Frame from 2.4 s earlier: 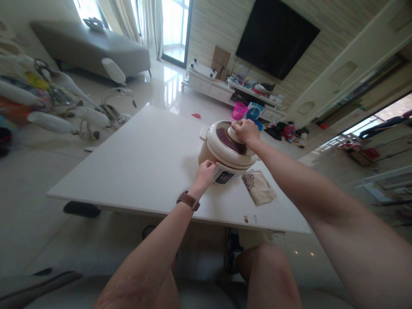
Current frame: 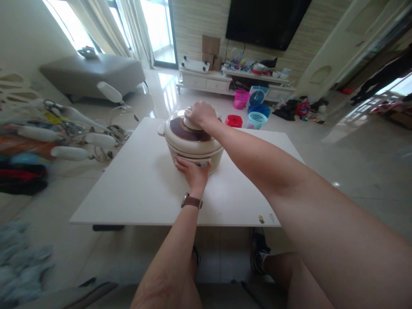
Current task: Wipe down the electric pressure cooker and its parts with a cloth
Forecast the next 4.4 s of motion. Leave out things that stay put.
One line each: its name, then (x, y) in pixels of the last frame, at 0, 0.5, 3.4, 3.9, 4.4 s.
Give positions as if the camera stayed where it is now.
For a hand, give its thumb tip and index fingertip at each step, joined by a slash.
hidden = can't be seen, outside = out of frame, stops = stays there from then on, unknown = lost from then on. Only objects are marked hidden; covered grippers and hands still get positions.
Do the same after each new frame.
cream and gold pressure cooker body: (194, 154) (193, 153) (203, 145) stops
round pressure cooker lid: (192, 131) (194, 130) (263, 191) (245, 185) (242, 185)
left hand: (209, 164)/(174, 154) (210, 163)/(174, 154) (232, 187)/(231, 182) (224, 186)/(220, 181) (223, 184)/(219, 182)

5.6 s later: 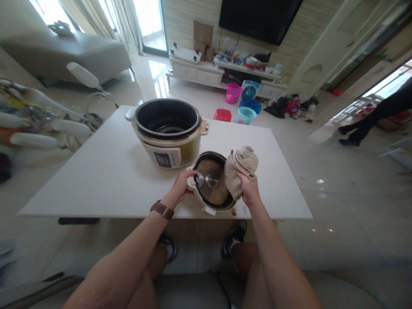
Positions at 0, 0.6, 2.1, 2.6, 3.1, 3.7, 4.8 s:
beige patterned cloth: (239, 169) (210, 168) (219, 168) (208, 170) (237, 155) (220, 180) (222, 175)
left hand: (197, 171)/(197, 173) (196, 162)/(200, 167) stops
right hand: (234, 171)/(234, 167) (209, 179)/(206, 174) (217, 170)/(217, 165) (209, 183)/(203, 178) (229, 166)/(227, 160) (221, 186)/(217, 182) (221, 175)/(220, 171)

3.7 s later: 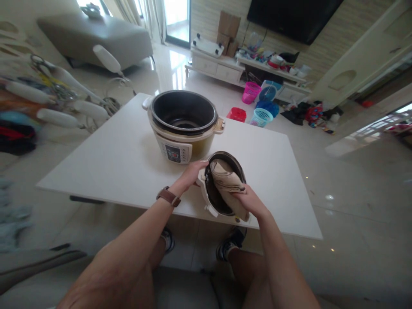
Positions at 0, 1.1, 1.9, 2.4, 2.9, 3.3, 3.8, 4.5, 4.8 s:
beige patterned cloth: (229, 185) (231, 180) (225, 175) (226, 175) (248, 167) (222, 168) (230, 183) (227, 174) (228, 174)
right hand: (230, 191)/(226, 185) (231, 179)/(230, 175) (222, 176)/(221, 172) (222, 176)/(221, 171) (244, 169)/(244, 165) (224, 187)/(215, 172) (229, 185)/(227, 180) (224, 175)/(226, 170) (225, 175)/(227, 170)

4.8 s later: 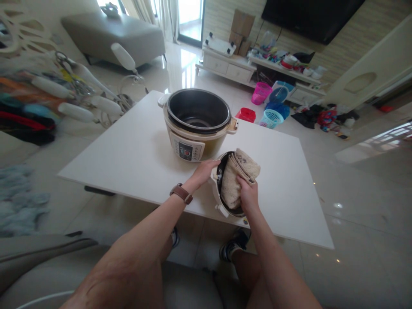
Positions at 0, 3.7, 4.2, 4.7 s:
beige patterned cloth: (238, 175) (251, 181) (233, 170) (234, 178)
right hand: (236, 176)/(237, 171) (253, 183)/(249, 178) (236, 189)/(227, 174) (229, 194)/(225, 183)

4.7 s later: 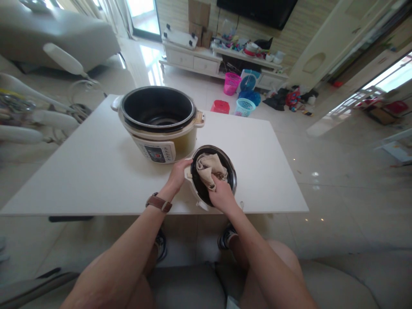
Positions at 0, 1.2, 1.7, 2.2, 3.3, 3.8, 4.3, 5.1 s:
round pressure cooker lid: (212, 178) (221, 172) (218, 172) stops
beige patterned cloth: (211, 170) (220, 161) (217, 162) (216, 162) (226, 168) (220, 156) (213, 145) (226, 166)
left hand: (193, 160)/(196, 162) (196, 160)/(197, 163) (192, 161)/(192, 164) (190, 164)/(190, 165) (202, 153)/(215, 162) unknown
right hand: (209, 186)/(203, 177) (219, 175)/(215, 164) (217, 176)/(213, 169) (217, 177)/(212, 170) (240, 161)/(236, 156) (246, 158)/(246, 156) (243, 166)/(244, 165) (245, 163)/(244, 167)

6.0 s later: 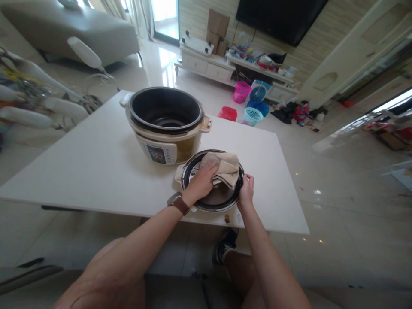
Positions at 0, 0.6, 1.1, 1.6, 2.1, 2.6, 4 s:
beige patterned cloth: (222, 169) (227, 179) (214, 161) (213, 176) (217, 188) (218, 187) (209, 153)
left hand: (209, 181)/(221, 169) (212, 192)/(226, 190) (205, 170)/(213, 160) (197, 187)/(211, 177) (206, 199)/(217, 199) (210, 198)/(218, 196) (198, 165)/(206, 155)

